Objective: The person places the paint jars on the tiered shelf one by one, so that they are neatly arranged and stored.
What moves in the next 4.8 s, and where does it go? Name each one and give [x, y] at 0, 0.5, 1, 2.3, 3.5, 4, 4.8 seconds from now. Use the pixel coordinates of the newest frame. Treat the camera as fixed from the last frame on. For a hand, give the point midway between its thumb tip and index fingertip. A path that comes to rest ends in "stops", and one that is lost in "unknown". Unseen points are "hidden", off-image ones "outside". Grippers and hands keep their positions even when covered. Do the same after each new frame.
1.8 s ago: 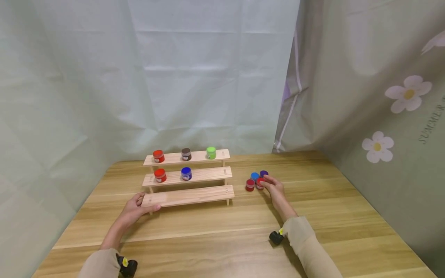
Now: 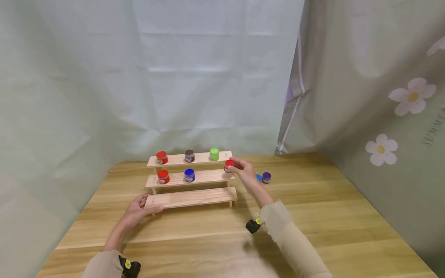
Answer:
bright red paint jar: [229, 166] [217, 172] stops
dark red paint jar: [253, 187] [253, 187] [253, 187] [253, 187] [253, 187] [252, 185] [213, 183]
right hand: [221, 163] [209, 169] [211, 167] [251, 180] [246, 186] [244, 183] [205, 181]

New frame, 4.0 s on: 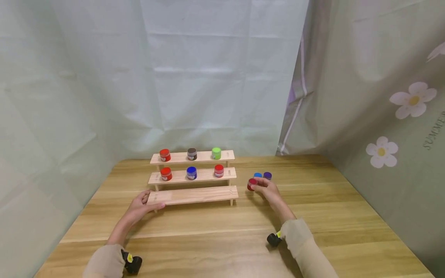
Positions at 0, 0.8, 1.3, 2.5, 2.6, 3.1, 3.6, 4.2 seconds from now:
dark red paint jar: [252, 185] [214, 181] [180, 188] [163, 196] stops
right hand: [245, 182] [206, 179] [171, 186] [156, 192] [157, 191] [173, 179] [208, 177] [247, 174]

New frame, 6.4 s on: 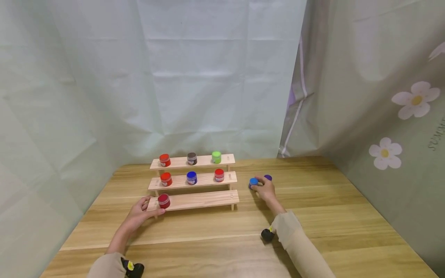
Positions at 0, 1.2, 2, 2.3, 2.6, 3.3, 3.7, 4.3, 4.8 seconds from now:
light blue paint jar: [253, 183] [203, 189] [192, 197] stops
right hand: [247, 182] [194, 187] [182, 196] [182, 196] [182, 197] [187, 194] [220, 188] [268, 174] [264, 176]

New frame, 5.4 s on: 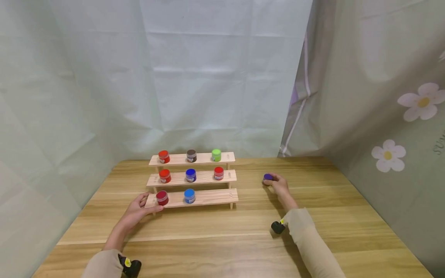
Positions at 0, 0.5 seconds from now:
dark purple paint jar: [268, 179] [253, 173]
right hand: [260, 178] [244, 172]

